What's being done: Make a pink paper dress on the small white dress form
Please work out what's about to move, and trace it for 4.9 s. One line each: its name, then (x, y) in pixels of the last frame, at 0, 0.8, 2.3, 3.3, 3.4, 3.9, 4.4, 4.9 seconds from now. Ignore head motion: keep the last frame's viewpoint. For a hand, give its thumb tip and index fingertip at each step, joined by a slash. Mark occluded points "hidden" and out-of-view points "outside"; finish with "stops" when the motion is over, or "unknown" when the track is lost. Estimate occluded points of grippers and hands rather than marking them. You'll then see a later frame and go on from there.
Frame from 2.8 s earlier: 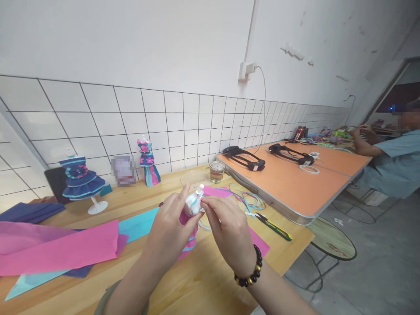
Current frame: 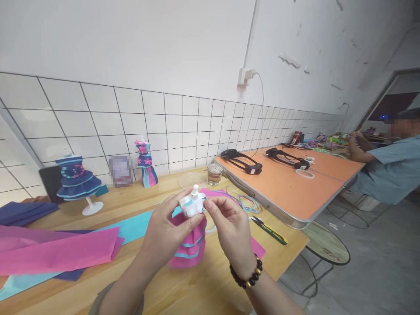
white dress form with pink tiered skirt: (189, 234) (187, 261) (174, 241) (175, 236) (175, 238) (181, 243) (181, 253) (180, 243)
small scrap of tape: hidden (201, 205) hidden hidden hidden hidden (202, 203) (209, 193)
left hand: (199, 215)/(191, 189) (180, 221)/(188, 200) (178, 210)/(181, 199) (190, 208)/(191, 195) (190, 208)/(191, 195) (190, 208)/(191, 199) (186, 203)/(190, 197) (188, 204)/(188, 201)
right hand: (207, 202)/(204, 206) (209, 203)/(206, 213) (194, 217)/(193, 221) (196, 211)/(191, 212) (196, 210)/(192, 213) (199, 210)/(197, 217) (208, 205)/(210, 216) (220, 190)/(213, 192)

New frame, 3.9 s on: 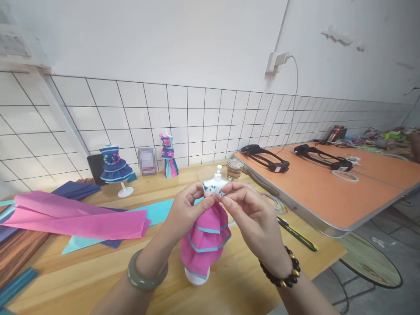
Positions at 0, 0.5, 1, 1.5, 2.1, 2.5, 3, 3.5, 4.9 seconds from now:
white dress form with pink tiered skirt: (207, 229) (207, 239) (205, 229) (208, 225) (205, 221) (210, 229) (212, 242) (208, 247) (195, 265)
small scrap of tape: hidden (230, 194) (233, 186) (231, 190) (227, 195) (225, 198) (233, 202) hidden hidden
left hand: (215, 198)/(215, 190) (212, 193)/(215, 188) (213, 194)/(212, 192) (218, 196)/(217, 192) (216, 199)/(213, 194) (216, 200)/(217, 194) (213, 208)/(214, 203) (210, 211)/(214, 203) (192, 235)/(212, 216)
right hand: (226, 200)/(224, 207) (237, 197)/(238, 207) (246, 184)/(237, 185) (226, 193)/(227, 196) (225, 202)/(226, 209) (232, 202)/(235, 211) (244, 203)/(249, 212) (249, 200)/(243, 209) (231, 185)/(229, 193)

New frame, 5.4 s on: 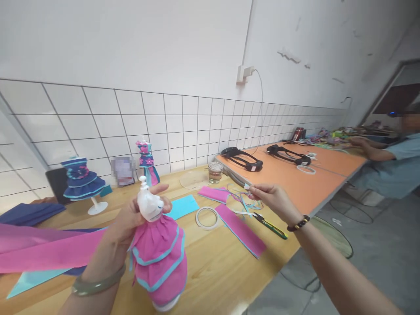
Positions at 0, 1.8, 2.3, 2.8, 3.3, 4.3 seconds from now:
white dress form with pink tiered skirt: (158, 249) (166, 248) (175, 249) (181, 255) (184, 228) (187, 224)
left hand: (148, 217)/(166, 187) (168, 217)/(174, 192) (174, 214)/(178, 184) (183, 225)/(191, 191) (184, 216)/(181, 179) (190, 210)/(173, 175)
right hand: (249, 189)/(247, 194) (258, 201)/(258, 197) (214, 207)/(207, 198) (172, 189)/(170, 207) (179, 181)/(179, 191) (252, 235)/(247, 223)

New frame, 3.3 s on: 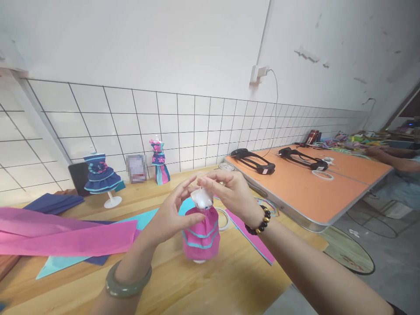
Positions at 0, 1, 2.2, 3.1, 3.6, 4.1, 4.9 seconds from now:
white dress form with pink tiered skirt: (201, 227) (201, 223) (201, 223) (201, 223) (201, 223) (201, 223) (182, 219)
long pink paper strip with blue trim: (251, 236) (250, 233) (276, 230) (265, 281) (241, 280) (247, 244) (248, 241)
left hand: (201, 215)/(197, 178) (205, 209)/(189, 174) (226, 239)/(227, 212) (236, 289)/(248, 297) unknown
right hand: (199, 180)/(197, 190) (264, 239)/(258, 227) (321, 261)/(297, 246) (310, 287)/(287, 277) (266, 257)/(263, 264) (261, 224)/(256, 228) (247, 260)/(236, 248)

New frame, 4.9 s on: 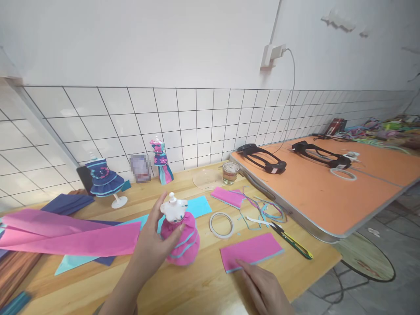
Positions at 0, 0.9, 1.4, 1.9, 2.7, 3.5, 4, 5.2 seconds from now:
white dress form with pink tiered skirt: (179, 233) (184, 215) stops
long pink paper strip with blue trim: (251, 251) (251, 251) (251, 251) (251, 251) (250, 249) (248, 251) (253, 249) (231, 261)
left hand: (182, 221)/(166, 195) (187, 209)/(171, 182) (189, 215)/(173, 183) (182, 211)/(166, 181) (230, 256)/(231, 268) (225, 260)/(231, 247) (238, 263)/(230, 232) (245, 273)/(239, 258)

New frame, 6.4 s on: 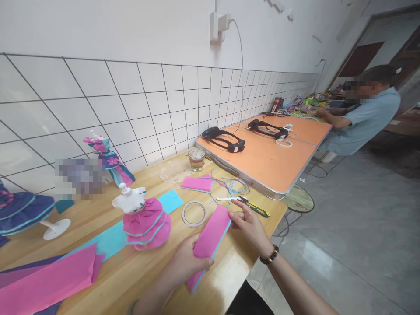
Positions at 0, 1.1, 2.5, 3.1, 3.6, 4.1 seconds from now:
long pink paper strip with blue trim: (210, 240) (216, 230) (215, 233) (215, 233) (215, 225) (220, 236)
left hand: (213, 263)/(213, 247) (205, 248)/(199, 231) (191, 237)/(186, 255) (198, 242)/(192, 261) (193, 244)/(195, 238) (198, 252)/(198, 244)
right hand: (229, 211)/(229, 201) (241, 218)/(240, 209) (249, 214)/(244, 211) stops

